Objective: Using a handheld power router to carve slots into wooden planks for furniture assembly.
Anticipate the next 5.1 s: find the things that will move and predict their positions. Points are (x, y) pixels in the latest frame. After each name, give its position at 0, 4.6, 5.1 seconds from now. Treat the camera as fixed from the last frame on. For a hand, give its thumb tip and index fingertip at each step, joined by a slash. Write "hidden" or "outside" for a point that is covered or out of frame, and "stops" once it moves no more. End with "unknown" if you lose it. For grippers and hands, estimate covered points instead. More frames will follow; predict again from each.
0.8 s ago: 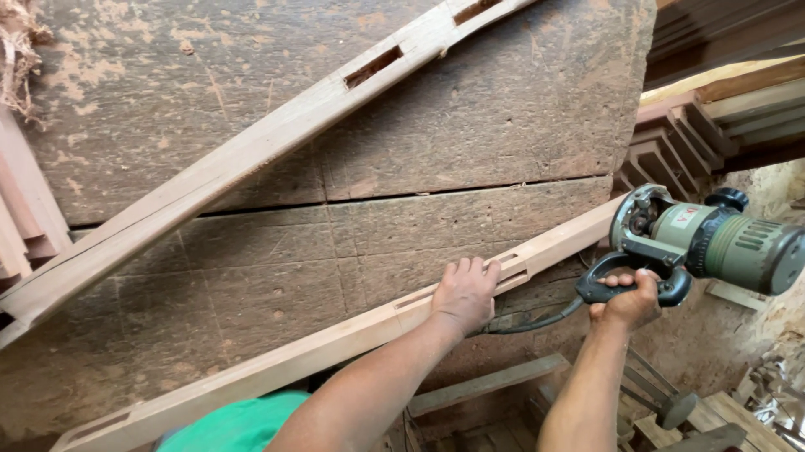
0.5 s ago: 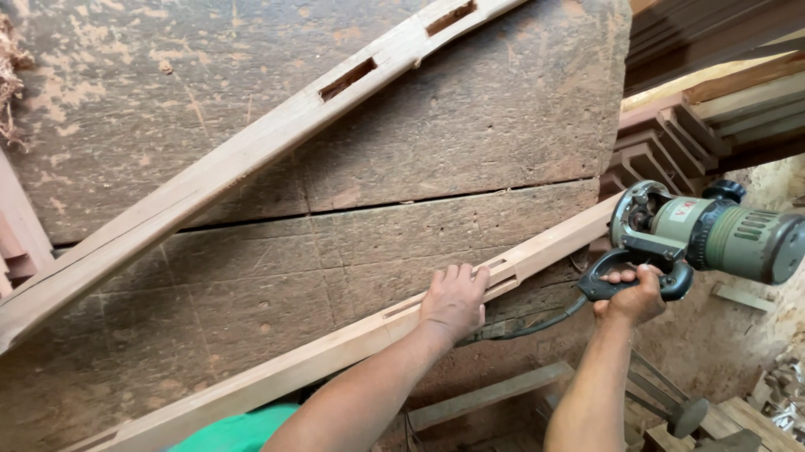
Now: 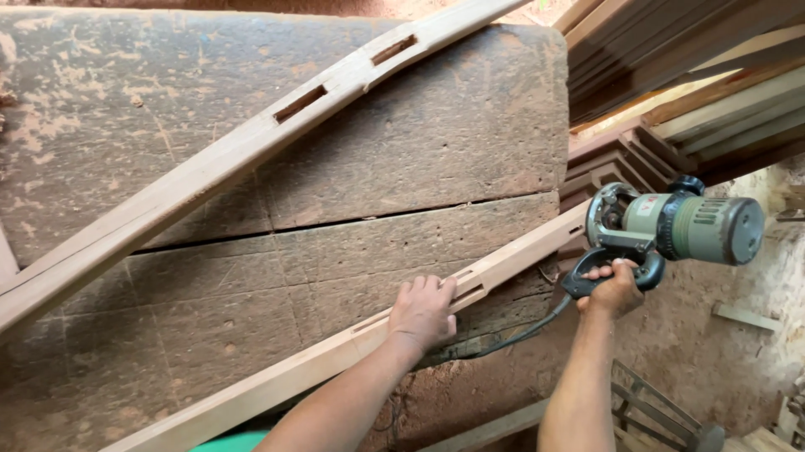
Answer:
green handheld power router: (667, 229) hidden (523, 366)
long curved slotted wooden plank: (371, 334) (471, 289) (527, 266)
left hand: (448, 318)/(448, 288) (427, 314)/(424, 299) (322, 364)/(319, 334)

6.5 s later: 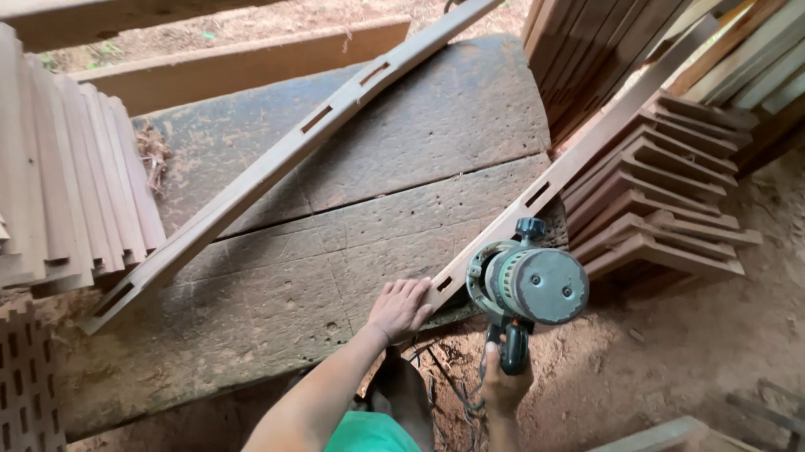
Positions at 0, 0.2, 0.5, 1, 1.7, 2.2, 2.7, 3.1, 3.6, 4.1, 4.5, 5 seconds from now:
green handheld power router: (526, 285) (534, 288) (530, 270) (532, 249) (498, 284) (469, 308) (461, 326) (444, 331) (443, 333) (439, 331) (444, 328) (466, 310)
long curved slotted wooden plank: (570, 163) (576, 163) (524, 162) (503, 157) (483, 173) (487, 179) (484, 198) (475, 208) (473, 209) (474, 207) (478, 204) (477, 160)
left hand: (428, 308)/(427, 281) (416, 318)/(426, 292) (410, 312)/(419, 290) (416, 307)/(421, 282) (414, 304)/(422, 281) (421, 310)/(430, 279) (422, 305)/(432, 276) (416, 300)/(432, 277) (418, 299)/(433, 275) (418, 299)/(433, 274) (419, 296)/(433, 272) (414, 294)/(422, 267)
right hand: (494, 348)/(502, 339) (492, 340)/(497, 332) (492, 327)/(500, 320) (491, 301)/(500, 299) (449, 330)/(461, 324) (422, 349)/(430, 342) (412, 365)/(422, 359) (397, 369)/(404, 362) (397, 371)/(405, 366) (392, 369)/(401, 361) (399, 366)/(406, 360) (420, 358)/(427, 351)

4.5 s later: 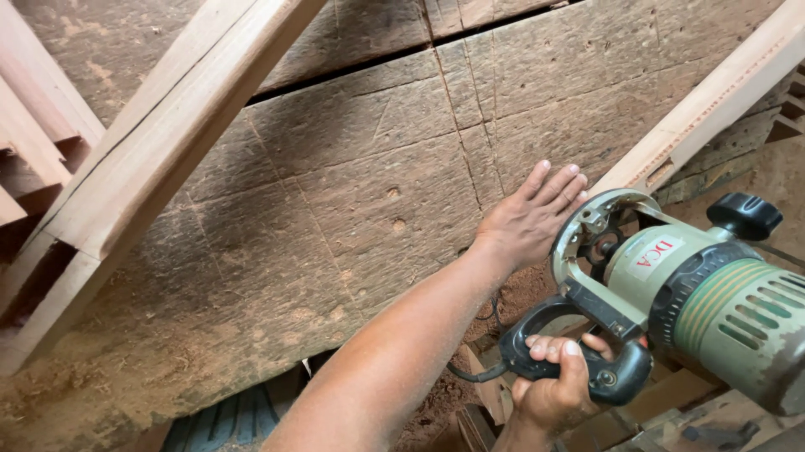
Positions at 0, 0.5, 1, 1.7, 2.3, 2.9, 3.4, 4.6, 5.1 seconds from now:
green handheld power router: (689, 295) (721, 263) (748, 240) (779, 221) outside outside outside outside (797, 213)
long curved slotted wooden plank: (757, 65) outside outside outside outside outside outside outside outside
left hand: (558, 230)/(584, 192) (564, 228)/(577, 184) (579, 209)/(578, 178) (598, 227)/(590, 177) (596, 232)/(590, 182) (598, 223)/(593, 180) (601, 226)/(594, 182) (606, 227)/(598, 187) (607, 229)/(605, 184)
right hand: (573, 349)/(591, 341) (602, 334)/(617, 324) (629, 319)/(646, 308) (656, 305)/(671, 295) (727, 220)/(748, 212) (785, 154)/outside outside outside (692, 300)/(723, 280)

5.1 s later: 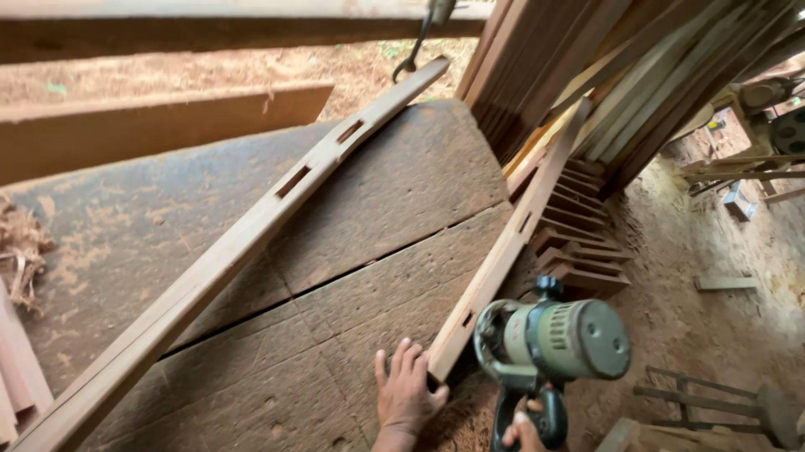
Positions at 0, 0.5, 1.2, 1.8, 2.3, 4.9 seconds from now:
green handheld power router: (551, 342) (548, 352) (542, 371) (523, 359) (529, 363) hidden
long curved slotted wooden plank: (526, 216) (531, 249) (408, 357) (403, 355) (395, 362) (586, 125)
left hand: (440, 385)/(425, 354) (418, 396)/(406, 369) outside/(307, 409) (335, 441)/(326, 408) (335, 443)/(324, 406) (542, 267)/(532, 221)

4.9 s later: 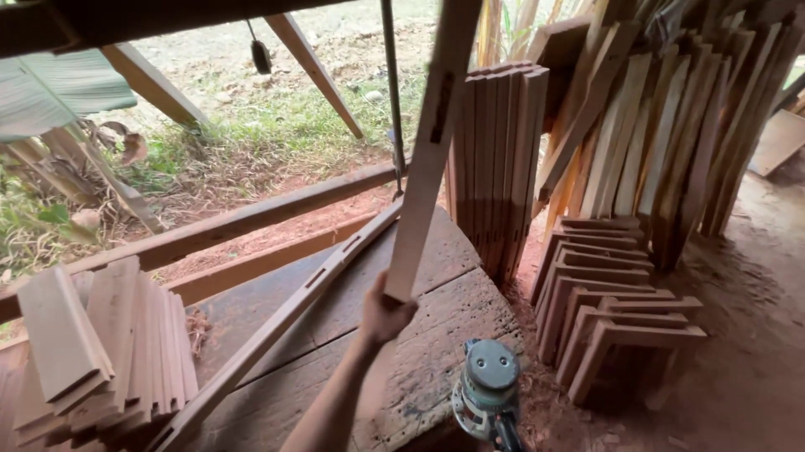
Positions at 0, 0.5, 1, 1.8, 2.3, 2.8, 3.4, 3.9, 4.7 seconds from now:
green handheld power router: hidden hidden (490, 411) (481, 376) (462, 370) (431, 361) (387, 411) outside outside
long curved slotted wooden plank: (415, 220) (424, 380) (444, 354) (463, 329) (447, 331) (424, 321) (401, 331) (384, 357) (387, 384)
left hand: (417, 305)/(404, 278) (410, 430)/(409, 416) (424, 384)/(418, 374) outside outside outside outside outside outside

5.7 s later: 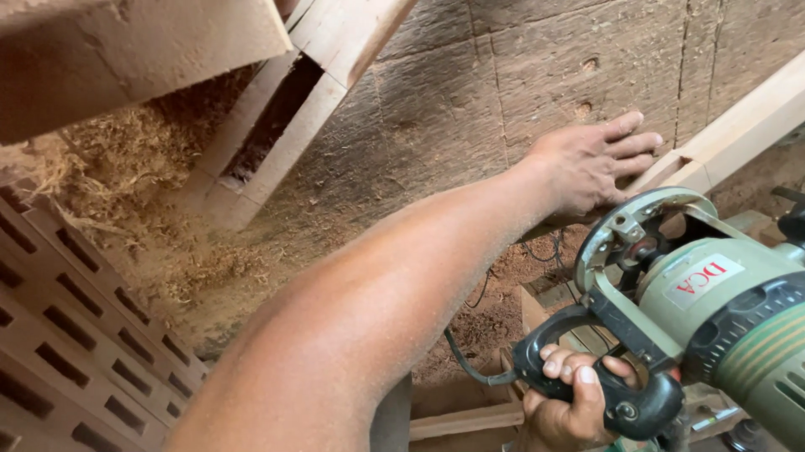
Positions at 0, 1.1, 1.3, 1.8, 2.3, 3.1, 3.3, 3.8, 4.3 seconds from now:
green handheld power router: (723, 320) (746, 320) (782, 298) outside outside outside outside outside outside
long curved slotted wooden plank: (761, 117) (793, 117) outside outside outside outside outside outside outside
left hand: (589, 191)/(633, 187) (577, 197)/(636, 204) (585, 247)/(635, 195) (545, 236)/(632, 209) (571, 243)/(627, 212) (580, 223)/(630, 204) (564, 232)/(631, 201) (549, 239)/(633, 194) (601, 198)/(634, 186)
right hand: (589, 373)/(614, 363) (622, 381)/(646, 370) (645, 365)/(668, 355) (699, 310)/(723, 303) (794, 243)/outside outside outside outside outside

